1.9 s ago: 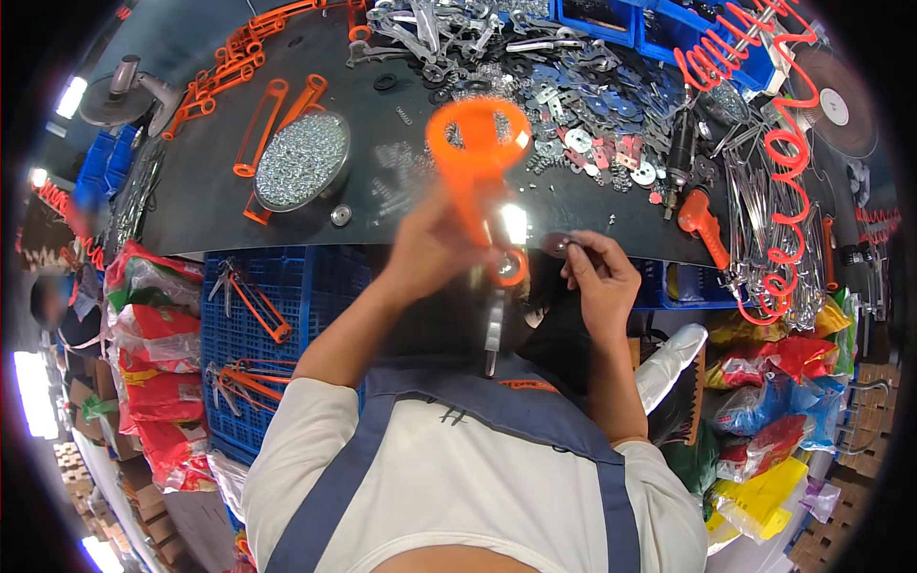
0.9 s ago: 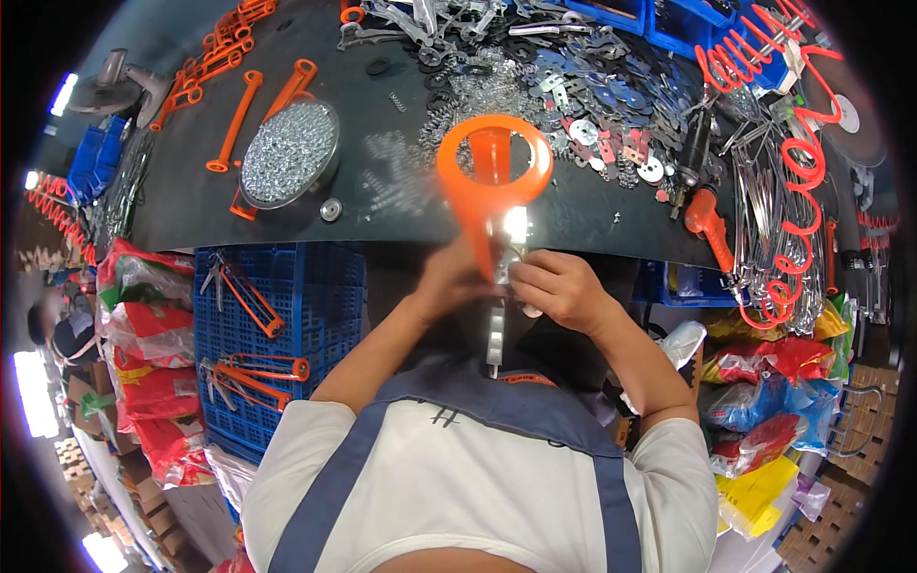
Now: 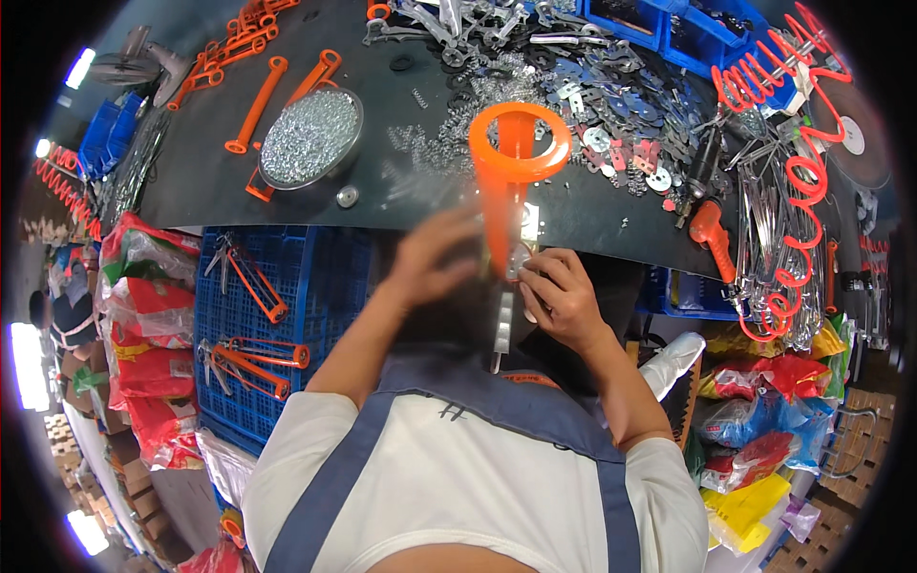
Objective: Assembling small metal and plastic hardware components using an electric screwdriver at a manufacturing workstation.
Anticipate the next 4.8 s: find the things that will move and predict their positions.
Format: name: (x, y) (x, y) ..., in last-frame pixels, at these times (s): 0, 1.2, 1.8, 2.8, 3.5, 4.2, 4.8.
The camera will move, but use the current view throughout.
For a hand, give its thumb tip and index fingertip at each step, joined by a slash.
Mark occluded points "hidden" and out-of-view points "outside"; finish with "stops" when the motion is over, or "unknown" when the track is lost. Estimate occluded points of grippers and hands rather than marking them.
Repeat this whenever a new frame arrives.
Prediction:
orange caulking gun: (504, 208) (475, 198) (475, 198) (475, 198) (481, 185) (529, 239) (525, 204)
orange pistol-grip screwdriver: (708, 229) (708, 226) (774, 252) (619, 316) (634, 286) (560, 257) (644, 311)
left hand: (468, 253)/(473, 221) (335, 179)/(338, 173) (397, 267)/(403, 257) (456, 271)/(462, 271) (515, 297)/(516, 277) (515, 291)/(522, 280) (452, 287)/(460, 276)
right hand: (527, 285)/(527, 273) (717, 255)/(729, 228) (747, 279)/(745, 242) (581, 365)/(567, 321) (608, 331)/(598, 280) (586, 277)/(577, 271) (619, 355)/(609, 305)

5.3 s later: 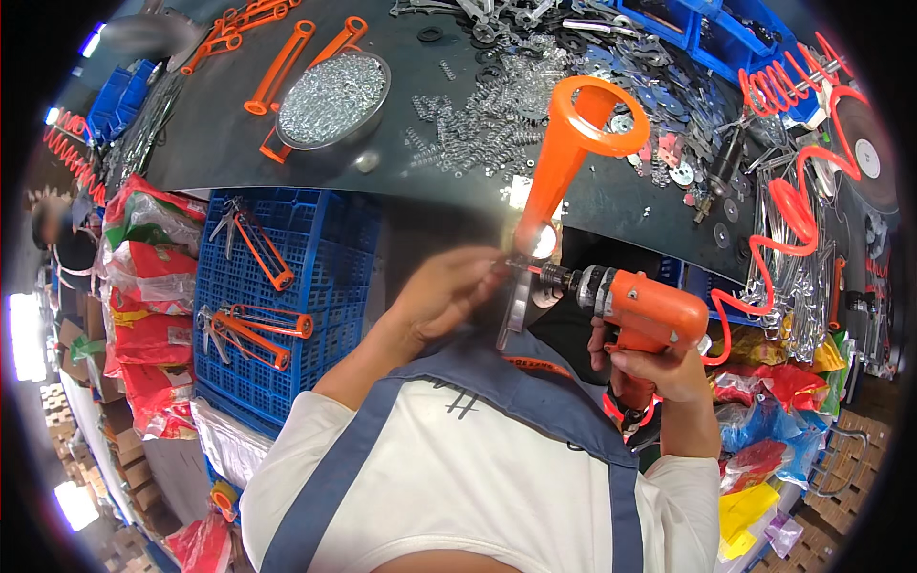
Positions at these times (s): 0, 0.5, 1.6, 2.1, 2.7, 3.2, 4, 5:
orange caulking gun: (556, 179) (556, 179) (572, 183) (592, 203) (583, 204) (545, 192) (535, 193) (551, 199)
orange pistol-grip screwdriver: (652, 312) (621, 307) (613, 274) (554, 202) (657, 221) (759, 261) (778, 267) (778, 267)
left hand: (483, 254)/(494, 259) (482, 258)/(488, 274) (526, 272)/(511, 233) (551, 267)/(536, 223) (540, 273)/(526, 213) (417, 147)/(407, 86) (555, 233)/(551, 203) (559, 246)/(563, 208)
right hand: (613, 358)/(606, 313) (599, 359)/(586, 313) (625, 328)/(618, 287) (624, 292)/(612, 271) (686, 297)/(676, 260) (736, 247)/(743, 234) (517, 275)/(510, 268) (556, 201)/(555, 188)

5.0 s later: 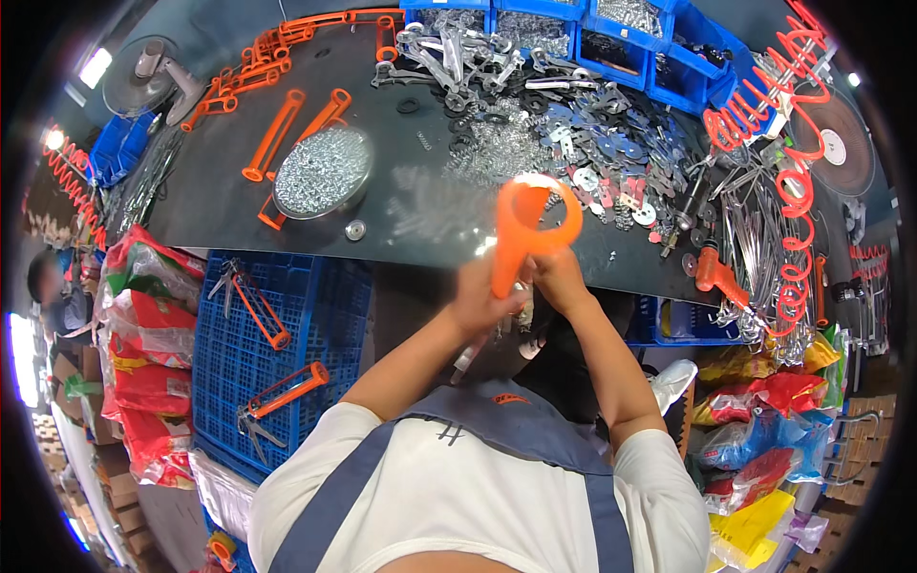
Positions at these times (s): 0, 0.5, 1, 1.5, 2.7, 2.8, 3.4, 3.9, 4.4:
orange caulking gun: (516, 255) (504, 240) (500, 242) (478, 248) (510, 238) (516, 234) (529, 225) (508, 214) (348, 258)
black straight screwdriver: (696, 196) (696, 196) (696, 196) (685, 183) (736, 56) (656, 29) (694, 61) (684, 196) (691, 241)
left hand: (528, 296)/(528, 262) (522, 281)/(523, 260) (521, 281)/(517, 256) (514, 278)/(512, 263) (525, 276)/(525, 247) (529, 276)/(529, 245) (538, 279)/(535, 242) (507, 266)/(516, 249) (270, 254)/(315, 220)
right hand: (525, 256)/(522, 244) (535, 256)/(534, 244) (536, 254)/(536, 236) (659, 195)/(685, 198) (673, 50)/(677, 17) (584, 55)/(592, 14) (635, 70)/(642, 44) (665, 218)/(689, 215) (439, 292)/(408, 266)

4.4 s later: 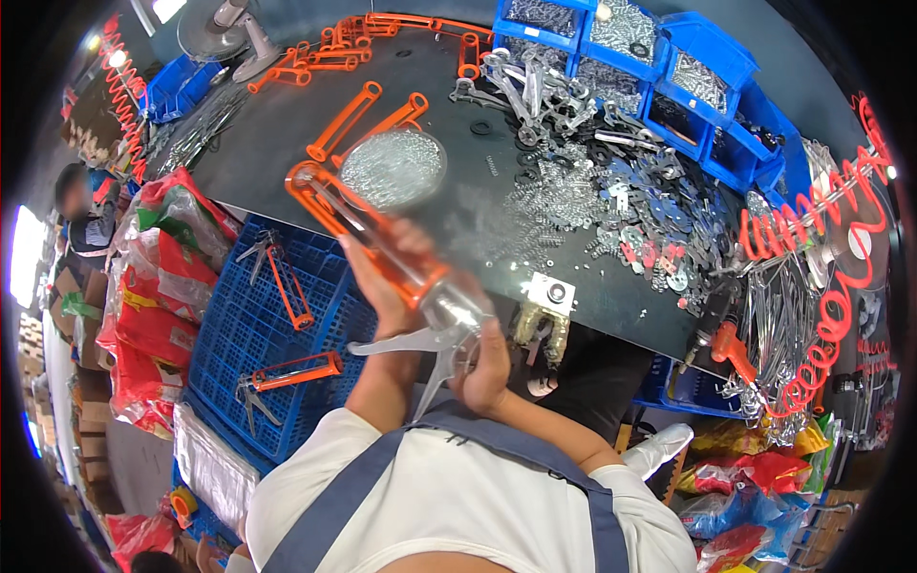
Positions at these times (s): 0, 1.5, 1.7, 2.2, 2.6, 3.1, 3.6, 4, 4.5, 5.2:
orange caulking gun: (394, 261) (234, 350) stops
left hand: (328, 237)/(381, 217) (488, 340)/(490, 304) (455, 327)/(442, 276) (450, 329)/(450, 273) (450, 332)/(449, 279) (453, 334)/(450, 281) (461, 323)/(447, 289) (452, 327)/(439, 294) (466, 340)/(454, 304) (446, 334)/(434, 301)
right hand: (488, 316)/(459, 284) (583, 327)/(591, 313) (601, 285)/(603, 281) (550, 263)/(553, 259) (555, 266)/(558, 262) (576, 264)/(579, 260) (602, 236)/(606, 227) (668, 293)/(673, 285) (607, 258)/(609, 248) (601, 245)/(598, 228)

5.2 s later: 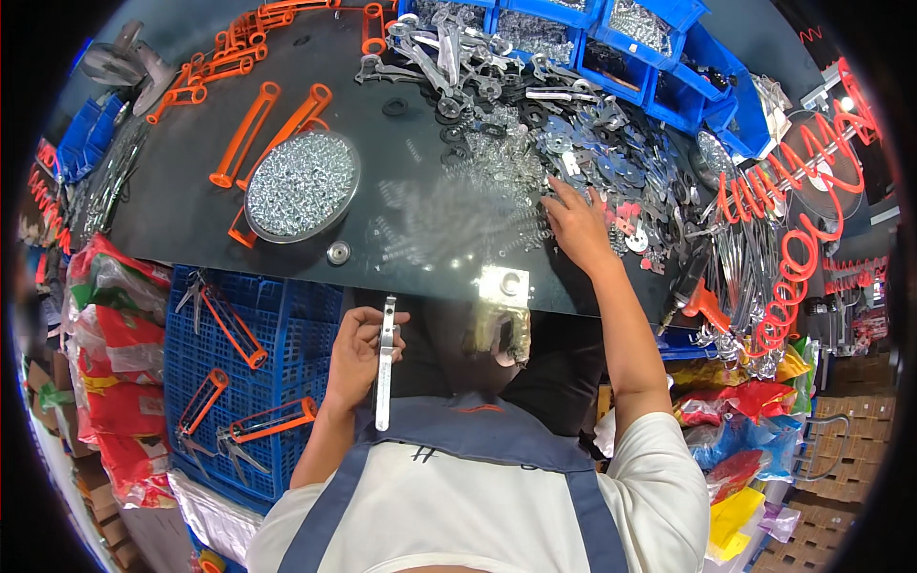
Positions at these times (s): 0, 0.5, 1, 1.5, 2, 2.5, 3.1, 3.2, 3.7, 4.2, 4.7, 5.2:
silver metal trigger handle: (387, 358) (400, 359) (384, 362) (382, 362) (378, 358) (388, 356) (398, 317) (399, 317) (468, 338) (457, 342) (434, 340) (462, 359)
left hand: (404, 351)/(383, 317) (391, 346)/(390, 312) (380, 340)/(377, 318) (379, 342)/(376, 320) (377, 330)/(376, 313) (386, 326)/(388, 308) (393, 277)/(389, 259) (390, 275)/(387, 257) (458, 303)/(450, 278) (459, 313)/(449, 290) (436, 290)/(436, 276) (477, 307)/(473, 291)
right hand: (552, 214)/(546, 196) (479, 199)/(467, 185) (533, 218)/(520, 200) (560, 203)/(557, 187) (540, 216)/(532, 204) (448, 254)/(423, 227) (435, 168)/(433, 165) (437, 167)/(436, 166) (478, 302)/(482, 292) (481, 327)/(480, 312) (592, 257)/(595, 248) (537, 336)/(540, 322)

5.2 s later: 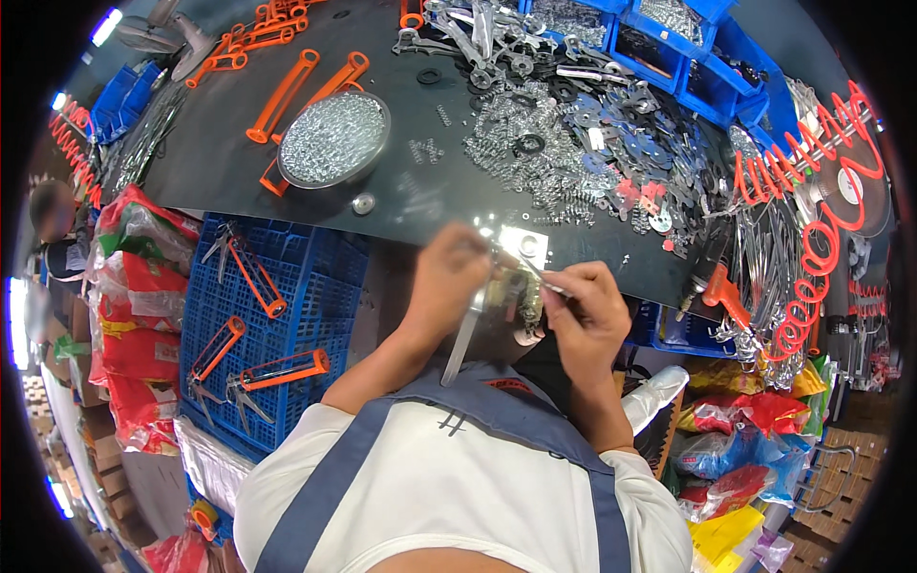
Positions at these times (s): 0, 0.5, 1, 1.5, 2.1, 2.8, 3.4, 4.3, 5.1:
silver metal trigger handle: (471, 312) (466, 319) (398, 278) (423, 291) (457, 298) (510, 273) (417, 295) (456, 290) (455, 333)
steel plunger rod: hidden hidden hidden (655, 373) (507, 275) (538, 343) (508, 328) (528, 340) hidden
small flat metal plate: (545, 282) (491, 265) hidden hidden hidden hidden hidden hidden hidden
left hand: (490, 261)/(489, 245) (487, 270)/(484, 251) (409, 261)/(401, 202) (438, 277)/(438, 215) (475, 276)/(460, 224) (453, 299)/(465, 250) (471, 316)/(494, 273) (511, 304)/(525, 274) (501, 344)/(508, 329)
right hand: (547, 292)/(550, 277) (503, 306)/(491, 277) (665, 298)/(672, 290) (640, 383)/(635, 383) (550, 323)/(521, 278) (530, 284)/(531, 268) (581, 259)/(582, 245) (540, 287)/(538, 283) (516, 338)/(509, 312)

